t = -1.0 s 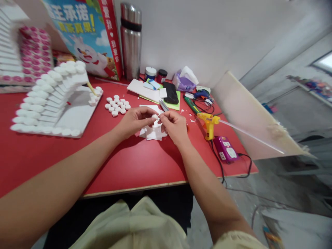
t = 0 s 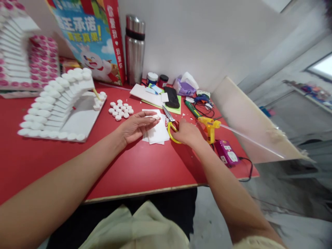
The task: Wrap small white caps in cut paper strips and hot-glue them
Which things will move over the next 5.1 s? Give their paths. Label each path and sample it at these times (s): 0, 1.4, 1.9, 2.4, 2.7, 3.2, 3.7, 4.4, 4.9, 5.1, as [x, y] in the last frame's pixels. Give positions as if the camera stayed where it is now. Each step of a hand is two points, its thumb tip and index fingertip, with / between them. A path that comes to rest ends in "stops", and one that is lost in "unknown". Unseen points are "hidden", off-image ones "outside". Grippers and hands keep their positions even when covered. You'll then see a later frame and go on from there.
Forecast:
scissors with yellow and red handles: [172, 121] [169, 129] [170, 131] [172, 135] [179, 130] [174, 131] [174, 133] stops
left hand: [154, 118]/[154, 114] [159, 117]/[152, 116] [159, 117]/[154, 114] [160, 120]/[155, 117] [157, 119]/[156, 114] [160, 120]/[158, 116] [161, 121]/[158, 118] stops
right hand: [173, 132]/[178, 126] [160, 140]/[170, 130] [160, 139]/[171, 134] [164, 139]/[175, 140] [170, 134]/[181, 139] [165, 140]/[176, 131] [165, 140]/[175, 133] [165, 140]/[176, 134] [164, 141]/[175, 138] [164, 142]/[175, 139]

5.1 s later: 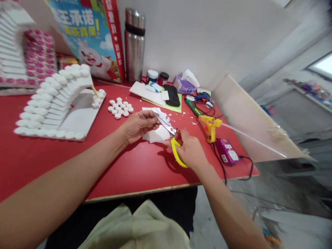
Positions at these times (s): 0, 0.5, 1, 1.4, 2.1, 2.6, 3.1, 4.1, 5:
small white paper-wrapped cap: [157, 120] [158, 121] [159, 118] [160, 116] [159, 117] [161, 118] [157, 115] [132, 102] [133, 112]
scissors with yellow and red handles: [174, 133] [174, 133] [186, 126] [183, 129] [175, 131] [177, 132] [183, 125] [179, 125] [187, 128]
white tissue paper strip: [157, 131] [157, 131] [157, 131] [157, 131] [157, 131] [157, 131] [157, 131] [157, 131] [153, 120]
left hand: [161, 121]/[159, 118] [162, 121]/[159, 119] [160, 122]/[159, 113] [161, 118]/[159, 112] [162, 120]/[159, 116] [161, 119]/[159, 115] [154, 115]/[155, 114] [137, 104]/[135, 101] [139, 111]/[141, 109]
right hand: [165, 140]/[176, 138] [168, 141]/[176, 141] [177, 130]/[184, 135] [173, 134]/[181, 135] [164, 138]/[176, 134] [168, 135]/[179, 140] [173, 128]/[183, 137] [181, 131]/[188, 131] [146, 133]/[159, 122]

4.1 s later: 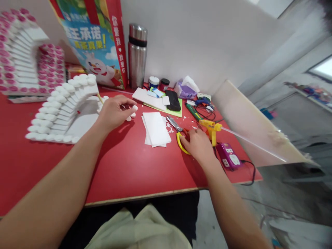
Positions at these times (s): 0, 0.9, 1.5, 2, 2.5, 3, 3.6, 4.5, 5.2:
small white paper-wrapped cap: [135, 108] [135, 118] hidden hidden [136, 116] stops
scissors with yellow and red handles: [179, 130] [187, 133] stops
white tissue paper strip: [157, 129] [154, 126] [160, 122] [158, 121] [160, 121] [160, 123] [161, 122] [157, 129] [161, 138]
left hand: [139, 110]/[138, 107] [141, 117]/[142, 114] [150, 123]/[154, 122] [153, 123]/[153, 119] [156, 125]/[155, 121] [158, 126]/[157, 121] [157, 131]/[159, 122] [156, 118]/[153, 113] [158, 120]/[155, 121]
right hand: [182, 135]/[189, 135] [148, 137]/[160, 127] [156, 126]/[162, 130] [153, 129]/[159, 128] [155, 126]/[159, 130] [156, 123]/[161, 129] [160, 125]/[162, 129] [167, 120]/[167, 123] [163, 121]/[165, 125]

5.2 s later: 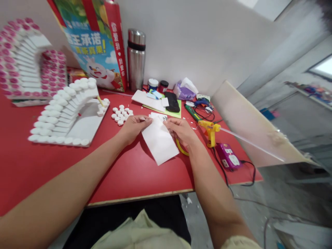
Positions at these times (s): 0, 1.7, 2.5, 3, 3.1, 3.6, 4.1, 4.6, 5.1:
white tissue paper strip: [160, 139] [149, 143] [163, 133] [164, 135] [162, 135] [162, 134] [166, 135] [168, 136] [166, 139]
left hand: [156, 121]/[154, 122] [155, 116]/[158, 126] [156, 119]/[147, 120] [156, 119]/[152, 122] [156, 118]/[152, 121] [154, 118]/[152, 121] [152, 119]/[152, 115] [149, 119]/[151, 116] [157, 124]/[154, 124]
right hand: [161, 122]/[164, 126] [156, 123]/[156, 123] [161, 125]/[161, 120] [163, 122]/[163, 124] [164, 120]/[164, 125] [166, 117]/[162, 124] [165, 125]/[162, 117] [167, 124]/[162, 121] [167, 127]/[160, 128]

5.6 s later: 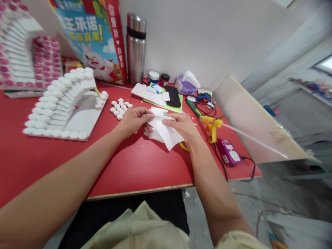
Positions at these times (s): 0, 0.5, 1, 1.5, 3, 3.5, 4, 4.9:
white tissue paper strip: [167, 131] [167, 125] [170, 131] [166, 128] [178, 141] [172, 145] [177, 142] [173, 146]
left hand: [157, 117]/[154, 117] [151, 113]/[156, 111] [156, 115]/[155, 114] [157, 118]/[155, 116] [157, 122]/[159, 124] [151, 122]/[155, 123] [153, 126]/[154, 129] [158, 124]/[153, 130]
right hand: [161, 122]/[161, 119] [168, 120]/[163, 115] [169, 117]/[162, 114] [166, 123]/[162, 118] [158, 122]/[159, 129] [157, 124]/[158, 130] [157, 124]/[161, 128] [157, 126]/[162, 132]

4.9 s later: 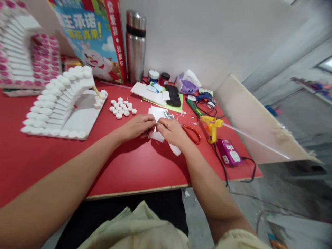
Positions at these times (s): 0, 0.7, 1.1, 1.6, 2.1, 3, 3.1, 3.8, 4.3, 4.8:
white tissue paper strip: [173, 146] [171, 145] [167, 143] [161, 141] [164, 138] [162, 140] [161, 140] [169, 135] stops
left hand: [158, 124]/[153, 130] [155, 118]/[152, 129] [156, 122]/[152, 126] [156, 118]/[154, 124] [153, 120]/[158, 116] [158, 117]/[161, 120] [158, 118]/[160, 121] [156, 115]/[157, 118] [156, 116]/[158, 118] [155, 118]/[160, 119]
right hand: [157, 125]/[162, 132] [157, 124]/[162, 131] [156, 122]/[158, 124] [157, 120]/[160, 127] [158, 119]/[158, 123] [158, 117]/[158, 124] [158, 118]/[159, 125] [157, 114]/[157, 118] [157, 115]/[161, 118] [157, 116]/[160, 118]

